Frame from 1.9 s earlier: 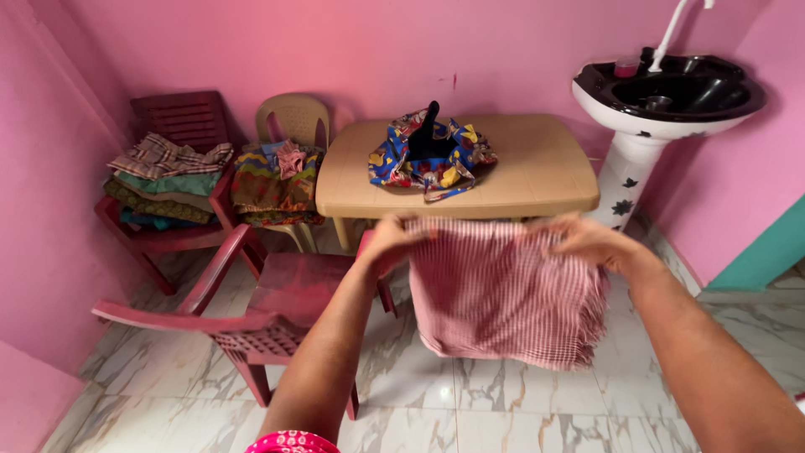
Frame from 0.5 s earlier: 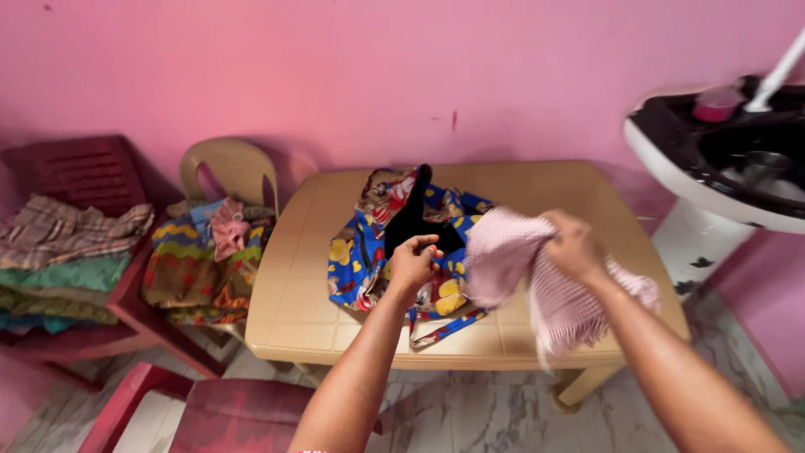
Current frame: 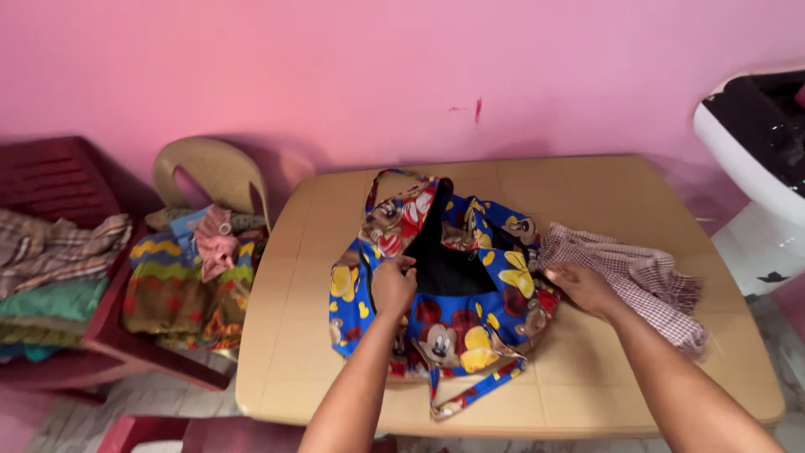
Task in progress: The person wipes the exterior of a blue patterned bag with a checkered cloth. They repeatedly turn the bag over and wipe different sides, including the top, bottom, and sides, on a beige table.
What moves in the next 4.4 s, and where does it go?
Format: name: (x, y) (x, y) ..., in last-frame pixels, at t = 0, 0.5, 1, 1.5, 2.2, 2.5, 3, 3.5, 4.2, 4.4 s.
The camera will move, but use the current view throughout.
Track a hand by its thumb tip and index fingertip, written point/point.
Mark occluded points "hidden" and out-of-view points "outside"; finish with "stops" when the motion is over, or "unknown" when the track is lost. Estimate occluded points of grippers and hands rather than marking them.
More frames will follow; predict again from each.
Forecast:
blue Mickey Mouse patterned bag: (440, 283) (426, 282) (411, 226) (417, 281) (426, 299) (425, 283) (427, 305) (448, 326) (464, 335) (459, 324)
red and white checkered cloth: (623, 279) (623, 279) (623, 279) (623, 279) (623, 279) (623, 279) (603, 329) (531, 309) (431, 280) (432, 279)
left hand: (414, 267)/(410, 257) (332, 245)/(339, 233) (303, 247)/(315, 225) (396, 274)/(380, 258) (376, 327)/(354, 306) (435, 305)/(416, 282) (473, 377)/(477, 360) (430, 331)/(422, 307) (384, 339)/(374, 316) (381, 340)/(368, 314)
right hand: (549, 276)/(549, 267) (515, 229)/(516, 221) (534, 205)/(529, 186) (452, 252)/(443, 217) (490, 258)/(484, 245) (547, 263)/(548, 243) (585, 315)/(582, 295) unknown

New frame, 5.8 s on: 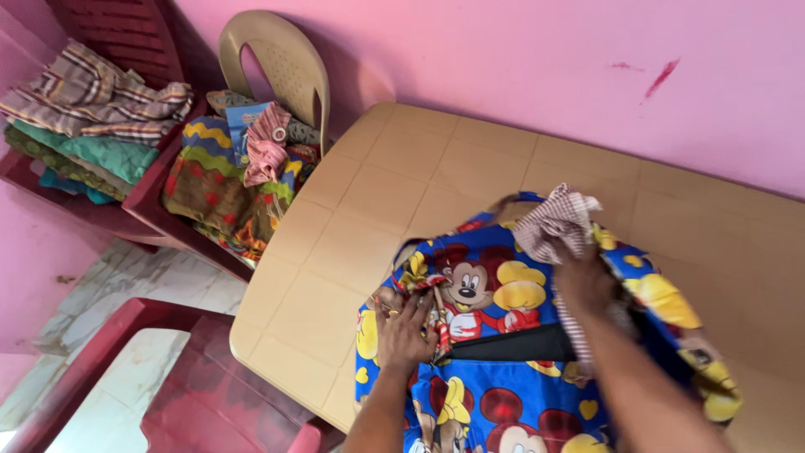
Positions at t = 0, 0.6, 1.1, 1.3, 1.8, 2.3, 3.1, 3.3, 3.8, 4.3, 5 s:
blue Mickey Mouse patterned bag: (528, 342) (529, 345) (528, 334) (529, 340) (537, 337) (552, 339) (527, 357) (526, 368) (530, 348) (530, 353) (522, 357)
red and white checkered cloth: (563, 252) (562, 246) (545, 234) (559, 244) (582, 253) (428, 332) (623, 361) (600, 379) (467, 419) (639, 413) (597, 398)
left hand: (432, 327)/(430, 291) (435, 331)/(433, 309) (435, 323)/(434, 294) (437, 324)/(437, 289) (442, 323)/(441, 290) (439, 327)/(441, 291) (446, 324)/(447, 290) (489, 351)/(484, 329) (450, 389)/(429, 348) (418, 381)/(419, 340) (415, 387)/(419, 345)
right hand: (539, 269)/(532, 241) (542, 268)/(536, 243) (529, 272)/(515, 249) (546, 271)/(544, 251) (552, 271)/(547, 250) (455, 325)/(449, 304) (622, 357)/(651, 309) (601, 385)/(628, 328) (459, 450)/(445, 396) (642, 427)/(642, 382) (578, 413)/(603, 376)

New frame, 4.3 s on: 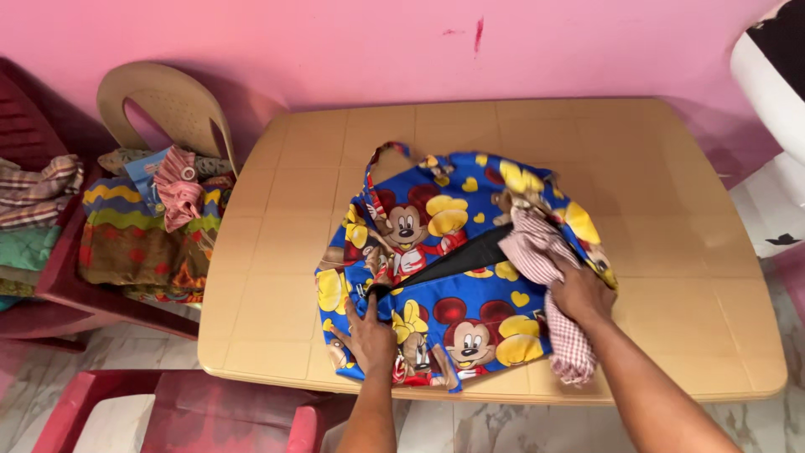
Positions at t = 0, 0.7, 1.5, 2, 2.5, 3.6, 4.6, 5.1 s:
blue Mickey Mouse patterned bag: (459, 267) (455, 273) (459, 267) (463, 263) (457, 264) (452, 283) (462, 271) (461, 269)
red and white checkered cloth: (547, 277) (513, 275) (425, 323) (436, 315) (653, 168) (545, 251) (573, 177) (562, 181)
left hand: (380, 324)/(371, 291) (380, 331)/(373, 297) (387, 320)/(372, 291) (394, 310)/(385, 282) (405, 284)/(396, 268) (528, 326)/(484, 257) stops
right hand: (552, 286)/(543, 255) (505, 293)/(514, 260) (445, 346)/(417, 328) (460, 343)/(431, 326) (679, 194)/(755, 129) (550, 283)/(537, 249) (555, 175)/(548, 155) (549, 186)/(530, 165)

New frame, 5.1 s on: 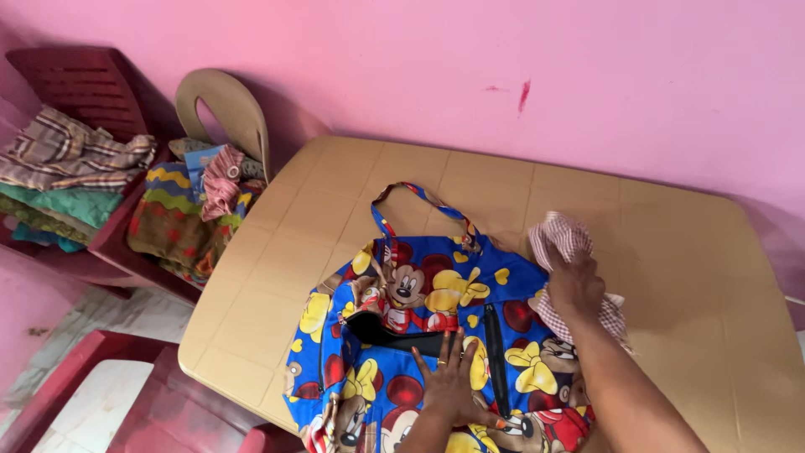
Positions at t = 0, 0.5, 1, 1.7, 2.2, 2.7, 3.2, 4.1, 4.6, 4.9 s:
blue Mickey Mouse patterned bag: (438, 346) (435, 354) (433, 354) (423, 361) (414, 376) (434, 358) (436, 355) (431, 335) (429, 339) (425, 340)
red and white checkered cloth: (572, 277) (573, 310) (500, 364) (585, 419) (589, 409) (461, 353) (310, 354) (327, 353) (368, 276) (388, 287)
left hand: (499, 431)/(469, 338) (498, 430)/(468, 337) (499, 418)/(470, 340) (493, 420)/(458, 341) (397, 360)/(340, 329) (405, 399)/(380, 363) (353, 404)/(292, 391) (348, 383)/(307, 360) (352, 373)/(289, 353) (347, 366)/(285, 342)
right hand: (556, 279)/(541, 250) (580, 323)/(561, 296) (511, 393)/(496, 371) (587, 445)/(581, 423) (581, 397)/(591, 360) (452, 349)/(459, 311) (317, 372)/(287, 358) (327, 363)/(304, 359) (362, 291)/(351, 273) (397, 302)/(385, 297)

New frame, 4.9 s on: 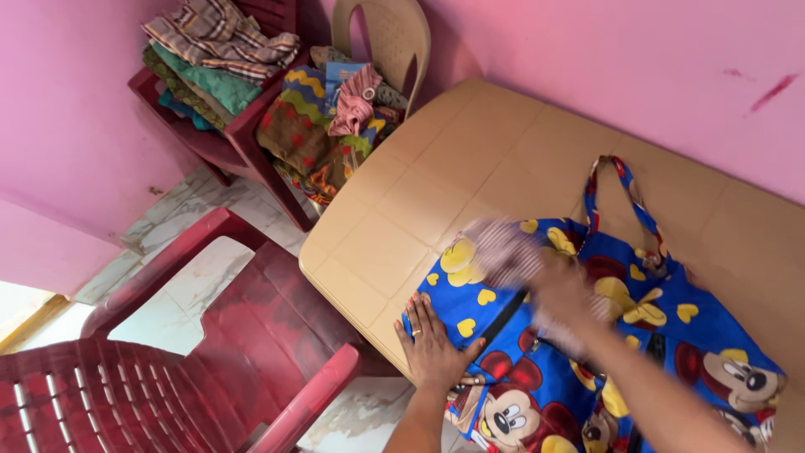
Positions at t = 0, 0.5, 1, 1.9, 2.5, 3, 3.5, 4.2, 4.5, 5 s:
blue Mickey Mouse patterned bag: (585, 346) (592, 353) (583, 366) (554, 342) (508, 313) (536, 336) (546, 340) (523, 313) (534, 318) (527, 311)
red and white checkered cloth: (528, 271) (522, 310) (544, 251) outside (541, 445) outside outside (660, 352) (628, 308) (585, 275)
left hand: (481, 339)/(423, 293) (482, 343)/(421, 303) (469, 328)/(437, 298) (423, 302)/(413, 303) (448, 355)/(458, 340) (404, 339)/(399, 290) (441, 348)/(485, 309) (457, 311)/(452, 266) (464, 329)/(453, 272) (458, 327)/(449, 273)
right hand: (535, 290)/(521, 280) (530, 319)/(499, 304) (560, 280)/(568, 243) outside (512, 424)/(503, 387) (640, 412)/(692, 389) (623, 396)/(672, 363) (664, 327)/(692, 303) (607, 287)/(638, 262) (573, 290)/(564, 259)

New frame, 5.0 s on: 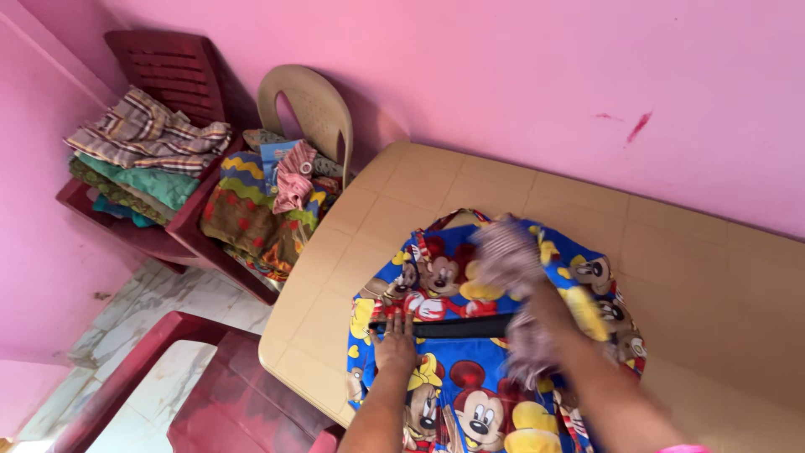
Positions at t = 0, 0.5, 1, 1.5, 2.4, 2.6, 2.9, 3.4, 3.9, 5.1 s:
blue Mickey Mouse patterned bag: (484, 333) (499, 333) (481, 338) (490, 345) (508, 320) (528, 304) (534, 307) (444, 321) (490, 325) (486, 324)
red and white checkered cloth: (518, 292) (461, 334) (640, 305) outside outside stops
left hand: (425, 363)/(408, 312) (426, 363)/(412, 310) (424, 361)/(411, 311) (432, 364)/(430, 335) (405, 338)/(407, 327) (380, 275)/(390, 240) (380, 205)/(391, 168) (482, 325)/(473, 291) (454, 342)/(435, 301) (445, 352)/(428, 309)
right hand: (520, 305)/(507, 278) (485, 350)/(454, 330) (603, 329)/(614, 300) outside (663, 357)/(680, 327) (752, 273)/(731, 272) outside (581, 315)/(606, 291) (647, 324)/(665, 300) (629, 386)/(668, 360)

